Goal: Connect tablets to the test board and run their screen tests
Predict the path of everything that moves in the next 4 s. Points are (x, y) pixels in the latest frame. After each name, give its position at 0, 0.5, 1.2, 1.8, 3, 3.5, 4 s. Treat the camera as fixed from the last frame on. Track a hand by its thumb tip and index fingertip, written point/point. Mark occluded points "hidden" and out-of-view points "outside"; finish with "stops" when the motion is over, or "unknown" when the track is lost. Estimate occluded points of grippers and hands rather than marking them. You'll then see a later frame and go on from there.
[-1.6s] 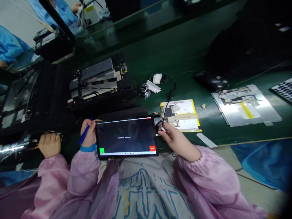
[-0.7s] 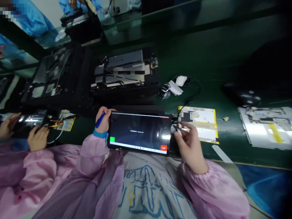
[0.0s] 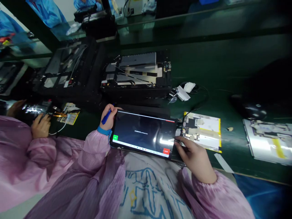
light grey USB cable: (176, 141) (177, 142) (177, 141) (177, 143) (237, 142) (225, 136) (225, 136)
right hand: (176, 144)/(174, 140) (177, 143)/(173, 139) (176, 143)/(172, 139) (176, 143)/(174, 140) (246, 79)/(240, 80) (140, 155)/(136, 137) (134, 159)/(135, 142)

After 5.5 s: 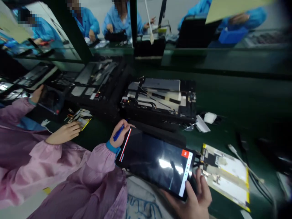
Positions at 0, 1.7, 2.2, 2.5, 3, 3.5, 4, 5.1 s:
black tablet with exposed back: (155, 161) (154, 162) (154, 156) (153, 154) (153, 153) (152, 154) (152, 153) (153, 156)
right hand: (167, 183)/(187, 181) (164, 184)/(182, 177) (165, 183)/(183, 176) (174, 188)/(192, 178) (209, 180)/(229, 168) (209, 160)/(223, 150) (211, 163)/(211, 153) (207, 162)/(206, 159)

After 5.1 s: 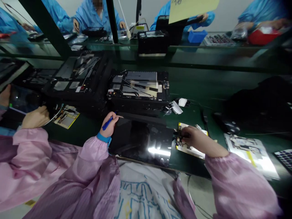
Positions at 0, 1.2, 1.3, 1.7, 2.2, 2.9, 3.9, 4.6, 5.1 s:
black tablet with exposed back: (141, 142) (141, 141) (141, 142) (143, 142) (149, 141) (140, 133) stops
blue pen: (108, 123) (108, 122) (108, 123) (108, 124) (106, 133) (103, 152) (144, 143) (141, 136) (140, 139)
right hand: (183, 138)/(181, 137) (184, 137)/(183, 139) (184, 137)/(183, 139) (181, 138)/(180, 136) (187, 151)/(188, 149) (153, 142)/(148, 136) (168, 110)/(167, 114) (159, 140)/(157, 140) (156, 144)/(152, 145)

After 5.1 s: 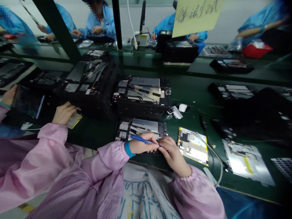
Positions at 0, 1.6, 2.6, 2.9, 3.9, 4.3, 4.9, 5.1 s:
black tablet with exposed back: (141, 134) (169, 73) (145, 73) (134, 73) stops
black tablet with exposed back: (142, 91) (142, 91) (142, 95) (150, 136) (135, 142) (137, 141) (137, 140) (141, 139)
blue pen: (143, 141) (112, 134) (113, 137) (97, 138) (105, 133) (106, 132) (102, 135) (98, 136)
left hand: (159, 147)/(155, 146) (120, 130)/(123, 134) (123, 132)/(124, 134) (109, 124)/(115, 127) (116, 129)/(112, 129) (118, 129)/(113, 127) (116, 127)/(110, 130) (113, 125)/(107, 129)
right hand: (158, 147)/(154, 148) (179, 71)/(183, 70) (166, 79)/(172, 75) (178, 120)/(181, 113) (147, 143)/(150, 133) (157, 143)/(156, 144) (150, 143)/(150, 141) (166, 156)/(152, 154)

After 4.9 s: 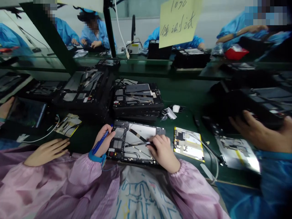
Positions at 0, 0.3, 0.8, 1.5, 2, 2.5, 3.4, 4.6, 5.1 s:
black tablet with exposed back: (136, 143) (139, 142) (142, 137) (138, 142) (137, 143) (151, 152) stops
blue pen: (101, 141) (98, 142) (100, 167) (104, 137) (105, 139) (162, 137) hidden (175, 142) (176, 144)
left hand: (115, 132)/(109, 135) (112, 130)/(106, 135) (111, 156)/(107, 157) (116, 133)/(109, 132) (116, 133)/(111, 133) (170, 132)/(166, 130) unknown
right hand: (148, 145)/(148, 143) (163, 156)/(151, 155) (179, 128)/(161, 135) (166, 134)/(160, 130) (179, 135)/(176, 135) (184, 133)/(180, 133) (181, 146)/(181, 139) (180, 147)/(180, 139) unknown

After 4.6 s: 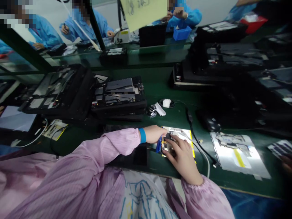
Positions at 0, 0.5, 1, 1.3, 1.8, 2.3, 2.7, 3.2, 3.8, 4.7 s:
blue pen: (159, 144) (160, 146) (161, 149) (160, 143) (160, 142) (161, 143) (160, 143) (161, 143) (168, 159) (159, 146)
left hand: (162, 141)/(162, 140) (157, 142)/(158, 141) (163, 146)/(161, 147) (162, 139)/(162, 138) (161, 138)/(162, 138) (163, 139)/(162, 138) (163, 140)/(163, 140) (164, 138)/(164, 139) (170, 154)/(172, 153) (163, 140)/(160, 141)

